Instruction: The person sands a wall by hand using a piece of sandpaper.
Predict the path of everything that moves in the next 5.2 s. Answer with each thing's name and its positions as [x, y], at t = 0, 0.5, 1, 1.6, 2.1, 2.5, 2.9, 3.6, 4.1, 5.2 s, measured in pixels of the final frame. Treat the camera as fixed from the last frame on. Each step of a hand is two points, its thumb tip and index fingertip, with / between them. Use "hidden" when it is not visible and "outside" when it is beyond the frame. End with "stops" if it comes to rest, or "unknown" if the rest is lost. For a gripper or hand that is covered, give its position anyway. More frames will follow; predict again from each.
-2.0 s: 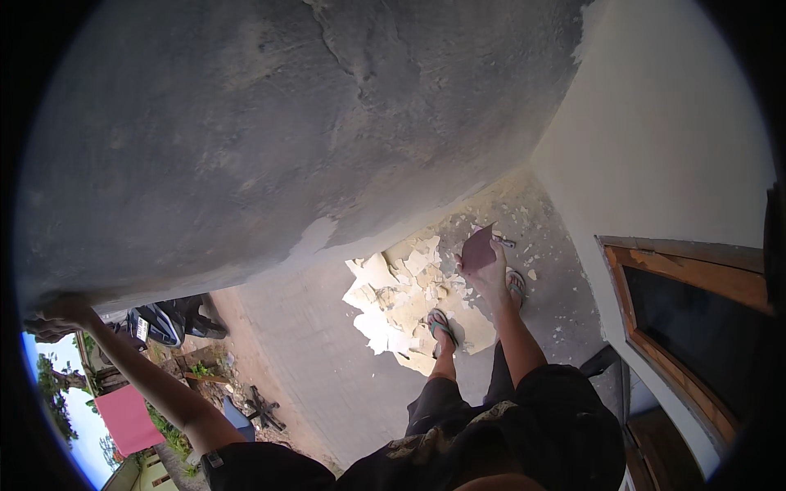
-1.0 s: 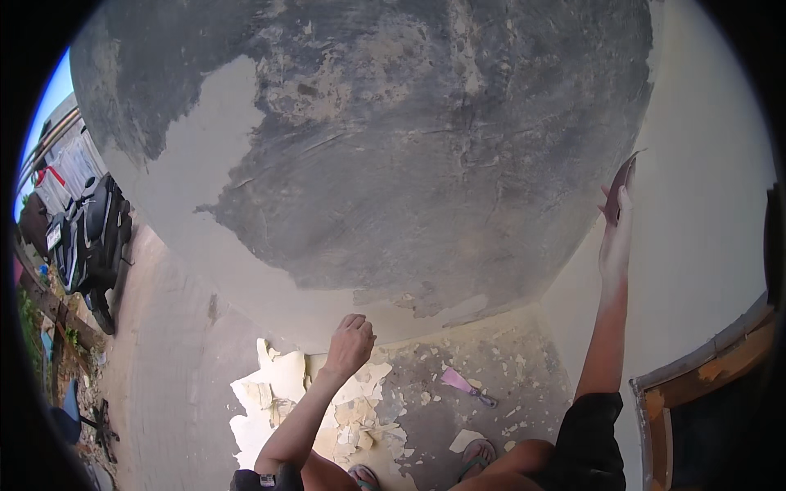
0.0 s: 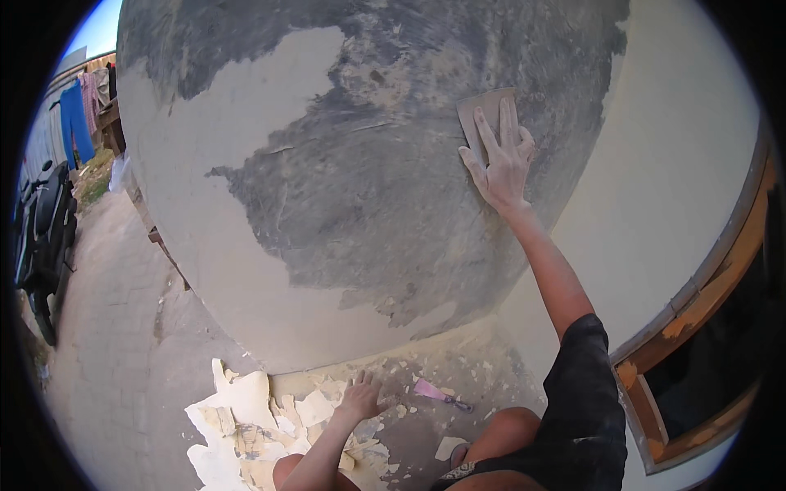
maroon sandpaper sheet: [488, 119] [536, 110] [489, 103] [503, 59] [479, 49] [567, 61] [551, 76] [500, 86] [495, 107] [509, 114]
right hand: [494, 135]/[506, 107] [508, 125]/[522, 105] [469, 147]/[471, 114] [481, 87]/[490, 67] [460, 78]/[464, 58] [550, 60]/[556, 56] [513, 88]/[516, 72] [491, 100]/[491, 74] [480, 116]/[486, 85] [499, 122]/[507, 91]

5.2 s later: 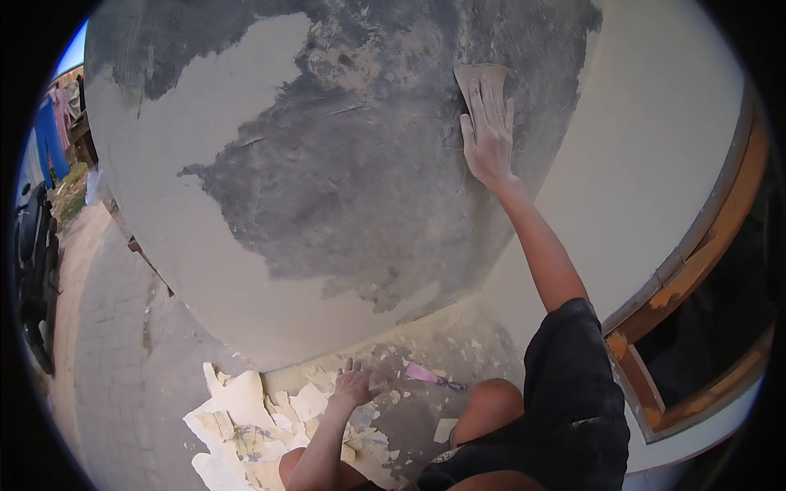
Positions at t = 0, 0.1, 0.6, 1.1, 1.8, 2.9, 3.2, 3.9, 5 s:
maroon sandpaper sheet: [481, 90] [496, 65] [496, 46] [462, 47] [476, 119] [523, 175] [345, 226] [405, 343] [470, 248]
left hand: [382, 394]/[370, 372] [384, 392]/[373, 369] [383, 396]/[372, 374] [377, 396]/[367, 373] [375, 394]/[362, 372] [340, 410]/[325, 387] [347, 401]/[334, 384] [253, 446]/[246, 433] [328, 368]/[324, 362]
right hand: [471, 99]/[479, 67] [475, 90]/[483, 59] [472, 75]/[482, 45] [430, 70]/[448, 34] [427, 161]/[424, 133] [458, 167]/[477, 147] [322, 259]/[310, 234] [396, 349]/[400, 347] [433, 258]/[451, 239]

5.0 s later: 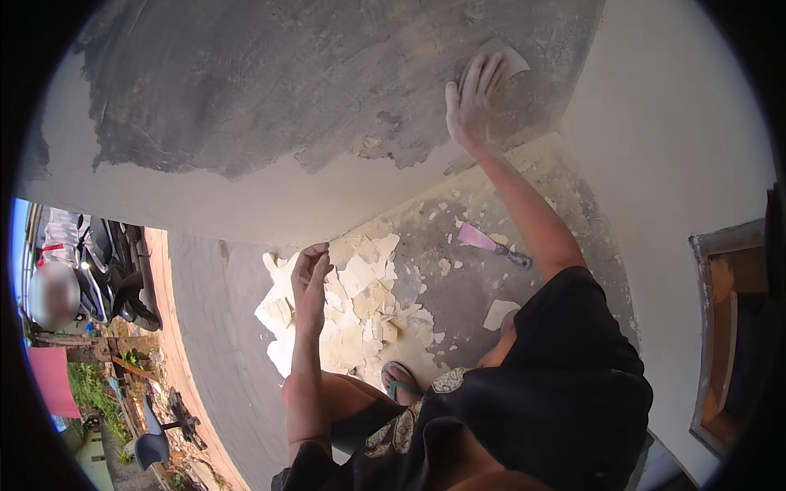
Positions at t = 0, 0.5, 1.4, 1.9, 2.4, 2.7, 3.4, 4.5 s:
maroon sandpaper sheet: [497, 69] [501, 75] [541, 72] [473, 117] [451, 137] [505, 105] [438, 204] [414, 221]
left hand: [327, 255]/[328, 246] [333, 254]/[334, 248] [349, 267]/[349, 258] [348, 265]/[348, 257] [352, 260]/[351, 252] [349, 274]/[348, 263] [352, 252]/[349, 243] [375, 255]/[368, 253]
right hand: [454, 89]/[481, 60] [447, 105]/[483, 77] [490, 79]/[531, 65] [421, 140]/[467, 105] [405, 155]/[449, 125] [448, 105]/[495, 100] [512, 107]/[533, 119] [461, 237]/[440, 223]

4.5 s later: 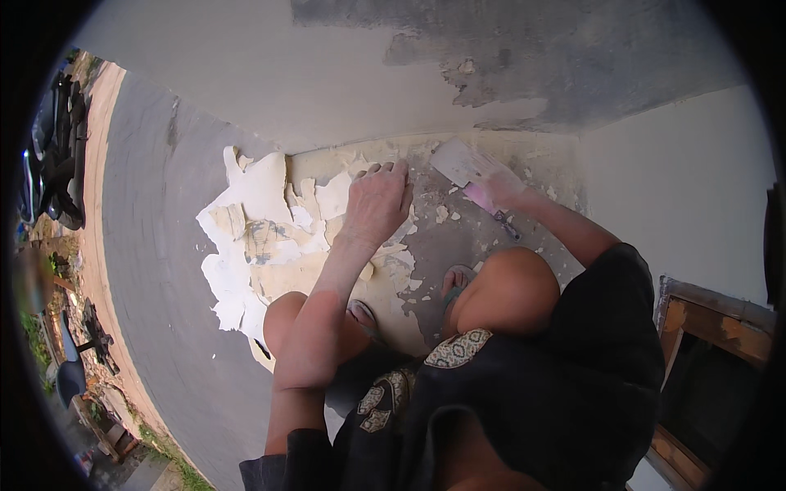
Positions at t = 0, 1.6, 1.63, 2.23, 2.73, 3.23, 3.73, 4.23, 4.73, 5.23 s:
maroon sandpaper sheet: [457, 163] [451, 174] [443, 177] [399, 85] [433, 43] outside [430, 11] [513, 6] [416, 32] [405, 185]
left hand: [410, 184]/[401, 179] [388, 238]/[375, 214] [388, 236]/[375, 211] [387, 290]/[373, 255] [394, 302]/[379, 266] [390, 300]/[376, 265] [383, 295]/[372, 263] [380, 289]/[367, 254] [378, 292]/[364, 256] [383, 202]/[332, 168]
right hand: [470, 192]/[455, 171] [448, 169]/[447, 161] [443, 170]/[442, 164] [421, 87]/[389, 74] [435, 55]/[415, 30] [440, 29]/outside [440, 22]/outside [464, 36]/[458, 1] [453, 35]/[442, 10] [398, 155]/[384, 151]

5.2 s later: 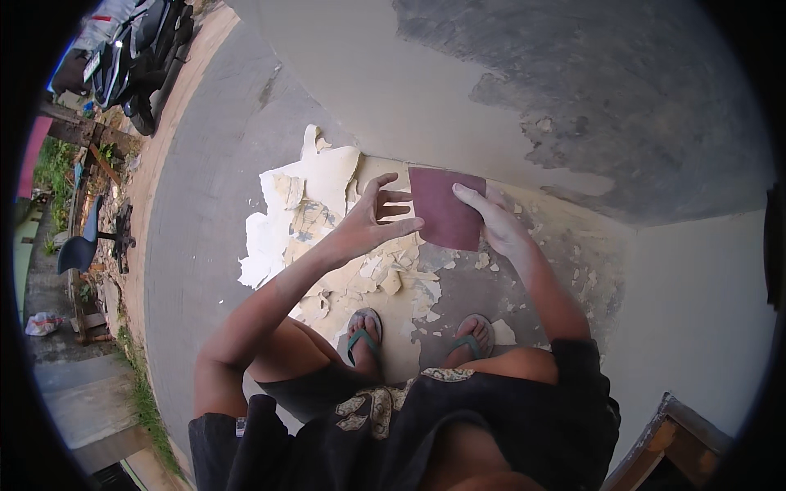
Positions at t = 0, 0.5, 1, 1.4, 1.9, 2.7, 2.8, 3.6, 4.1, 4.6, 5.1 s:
maroon sandpaper sheet: [446, 209] [551, 167] [437, 115] [431, 121] [548, 103] [440, 118] [448, 113] [528, 85] [465, 134] [478, 62] [444, 117]
left hand: [425, 222]/[393, 177] [444, 221]/[431, 204] [396, 250]/[396, 229] [402, 252]/[403, 231] [405, 264]/[407, 240] [398, 256]/[400, 232] [397, 258]/[399, 233] [404, 260]/[405, 233] [404, 262]/[404, 230] [403, 268]/[406, 237] [408, 262]/[413, 228]
right hand: [455, 186]/[445, 179] [535, 167]/[548, 146] [444, 122]/[431, 96] [442, 126]/[426, 102] [486, 107]/[494, 78] [458, 121]/[445, 97] [454, 123]/[437, 101] [494, 97]/[502, 67] [464, 123]/[450, 102] [472, 97]/[460, 71] [460, 124]/[451, 100]

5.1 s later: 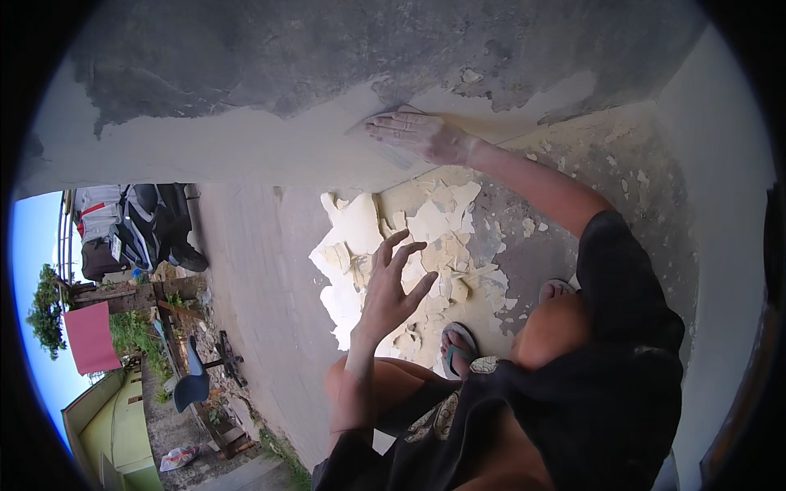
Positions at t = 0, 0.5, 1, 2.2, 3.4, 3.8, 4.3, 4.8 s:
maroon sandpaper sheet: [391, 135] [431, 104] [472, 84] [514, 66] [387, 130] [389, 130] [423, 90] [529, 30]
right hand: [410, 129]/[384, 118] [435, 117]/[411, 102] [441, 110]/[433, 85] [483, 85]/[477, 65] [426, 121]/[403, 106] [419, 127]/[391, 118] [451, 96]/[431, 76] [495, 62]/[480, 35]

